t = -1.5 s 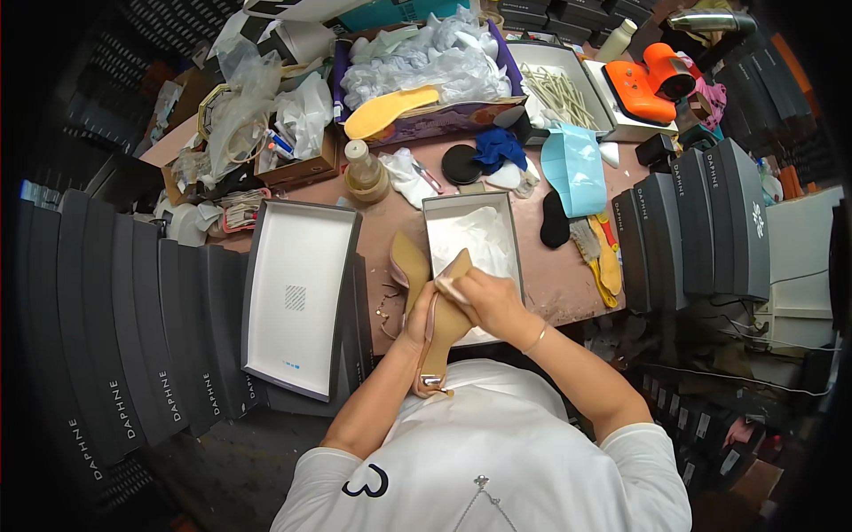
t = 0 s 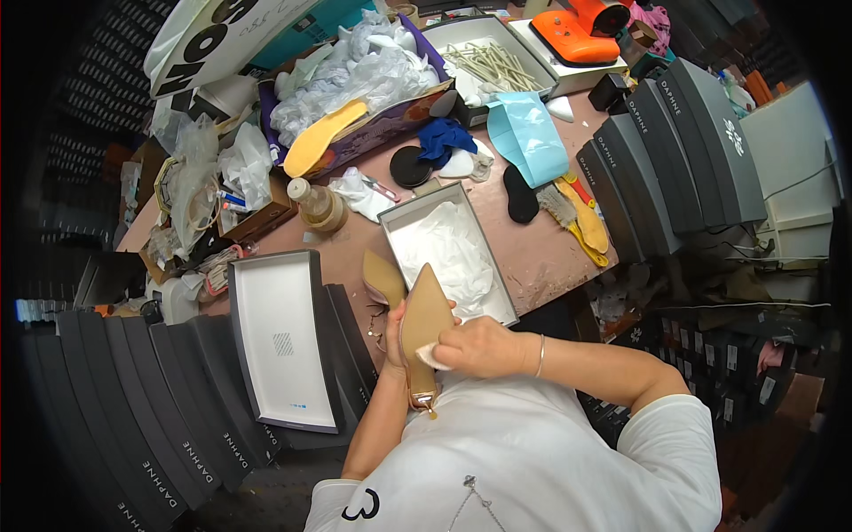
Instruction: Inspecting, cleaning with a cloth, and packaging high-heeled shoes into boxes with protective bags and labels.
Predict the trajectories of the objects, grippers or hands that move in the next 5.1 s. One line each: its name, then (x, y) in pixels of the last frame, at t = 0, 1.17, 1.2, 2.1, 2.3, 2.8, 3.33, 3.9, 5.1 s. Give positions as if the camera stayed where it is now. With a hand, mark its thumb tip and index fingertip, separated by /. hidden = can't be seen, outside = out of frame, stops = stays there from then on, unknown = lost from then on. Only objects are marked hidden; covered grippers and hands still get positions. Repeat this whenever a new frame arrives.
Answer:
pink glitter high-heeled shoe: (423, 338) (428, 336) (424, 339) (447, 277) (447, 276) (449, 283) (446, 284) (469, 277) (498, 281)
pink glitter high-heeled shoe: (385, 286) (385, 286) (385, 286) (390, 289) (389, 286) (413, 310) (414, 308) (415, 288) (428, 274)
small beige cleaning cloth: (429, 355) (414, 261) (408, 296) (435, 156) stops
left hand: (394, 300)/(432, 287) (398, 296)/(436, 286) (397, 296)/(435, 284) (400, 303)/(373, 290) (406, 305)/(395, 300) (408, 326)/(422, 305) (402, 317)/(416, 295) (411, 323)/(428, 294) (426, 273)/(437, 270)
right hand: (440, 329)/(438, 321) (416, 289)/(422, 281) (415, 304)/(422, 294) (476, 320)/(461, 311) (475, 320)/(462, 313) (478, 313)/(455, 308) (475, 305)/(450, 303) (485, 315)/(461, 307) (485, 321)/(451, 315)

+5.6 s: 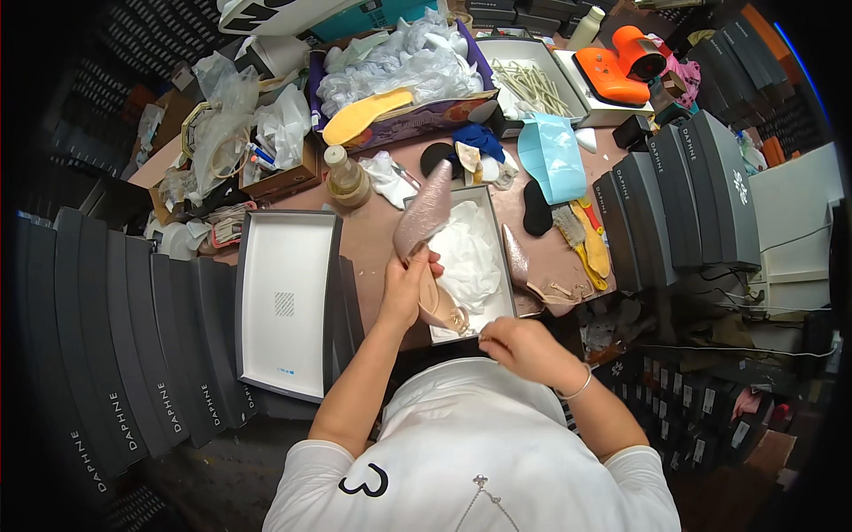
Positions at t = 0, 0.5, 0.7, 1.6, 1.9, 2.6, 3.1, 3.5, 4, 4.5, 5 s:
pink glitter high-heeled shoe: (427, 250) (446, 289) (454, 285) (462, 275) (525, 279) (507, 285) (475, 287) (464, 266) stops
left hand: (423, 247)/(432, 250) (419, 280)/(460, 284) (422, 273)/(466, 279) (447, 291)/(476, 289) (457, 259)/(452, 248) (496, 272)/(491, 257) (463, 286)/(451, 268) (485, 316)/(491, 301) (471, 302)/(481, 293) (463, 323)/(475, 304) (459, 312)/(462, 312)
right hand: (483, 348)/(484, 341) (507, 297)/(505, 290) (490, 320)/(491, 309) (464, 351)/(468, 296) (524, 332)/(526, 285) (511, 314)/(518, 295) (498, 306)/(499, 302) (507, 289)/(500, 291) (483, 306)/(480, 297) (484, 311)/(483, 316) (485, 315)/(486, 319)

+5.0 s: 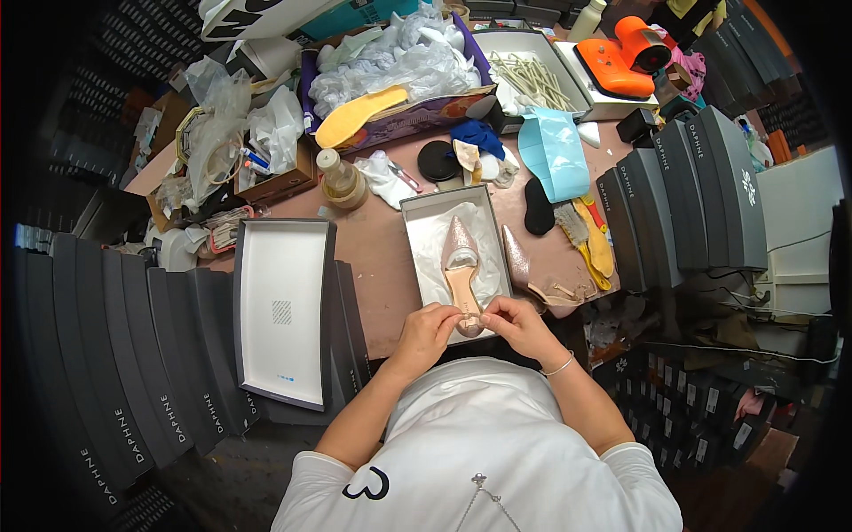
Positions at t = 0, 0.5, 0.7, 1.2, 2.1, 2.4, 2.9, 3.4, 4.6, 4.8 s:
left hand: (457, 317)/(460, 317) (458, 315)/(464, 312) (459, 322)/(464, 325) (462, 332)/(469, 334) (462, 327)/(472, 327) (462, 324)/(471, 322) (459, 328)/(467, 320) (458, 318)/(466, 307) stops
right hand: (483, 320)/(485, 323) (473, 325)/(473, 313) (473, 328)/(474, 317) (471, 341)/(469, 331) (478, 326)/(472, 319) (475, 319)/(474, 313) (480, 307)/(470, 309) (474, 312)/(471, 308) (477, 314)/(468, 312) (472, 323)/(467, 313)

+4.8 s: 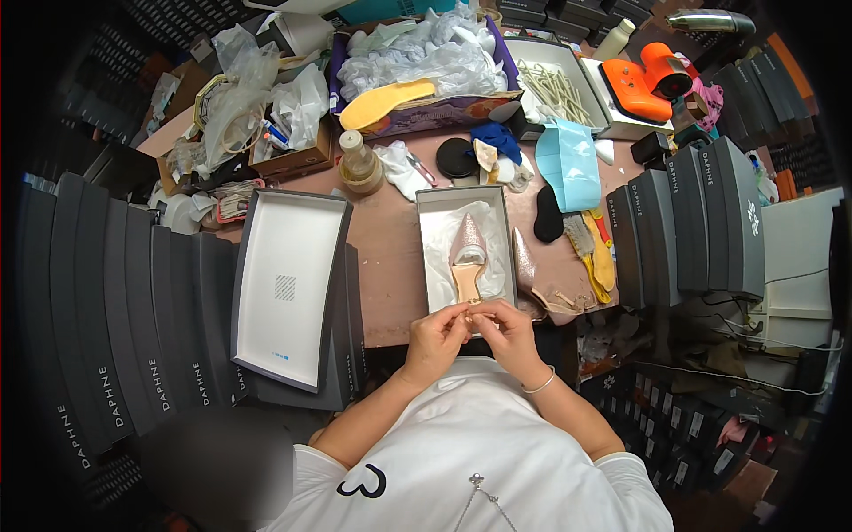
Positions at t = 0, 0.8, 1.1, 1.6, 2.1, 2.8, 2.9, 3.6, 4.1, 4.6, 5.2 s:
left hand: (462, 317)/(467, 305) (450, 310)/(462, 298) (454, 310)/(465, 309) (457, 314)/(459, 307) (456, 314)/(456, 302) (467, 328)/(470, 327) (464, 302)/(466, 301) (529, 339)/(539, 308) (533, 332)/(530, 322) (518, 326)/(517, 318) (500, 300)/(497, 293)
right hand: (477, 318)/(473, 308) (463, 307)/(457, 309) (461, 325)/(457, 325) (469, 308)/(468, 315) (462, 304)/(465, 305) (479, 293)/(478, 302) (499, 280)/(496, 282) (527, 342)/(537, 313) (530, 334)/(541, 324) stops

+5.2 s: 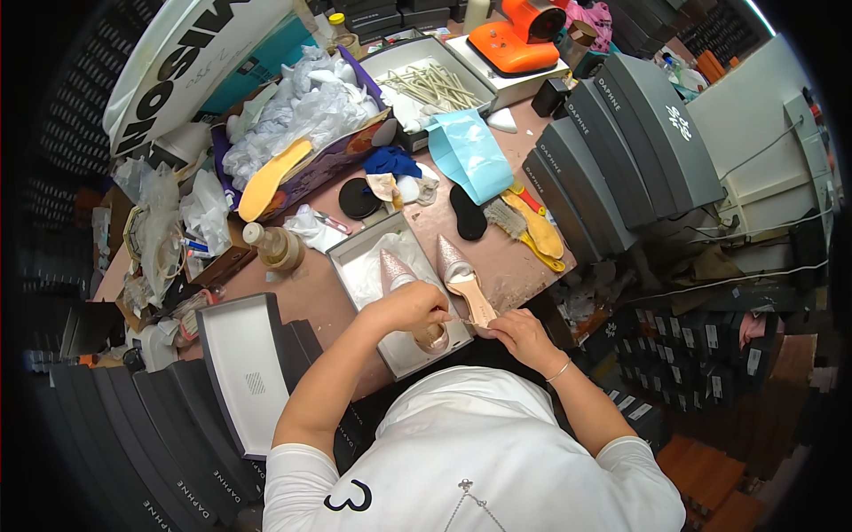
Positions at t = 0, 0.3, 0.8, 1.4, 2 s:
pink glitter high-heeled shoe: (405, 286) (405, 286) (405, 286) (409, 294) (398, 313)
left hand: (444, 320)/(441, 313) (394, 308)/(401, 313) (413, 336)/(424, 312) (418, 318)/(424, 316) (408, 341)/(408, 327)
right hand: (493, 333)/(493, 329) (493, 331)/(495, 326) (434, 339)/(431, 328) (436, 351)/(428, 314) (519, 302)/(517, 289)

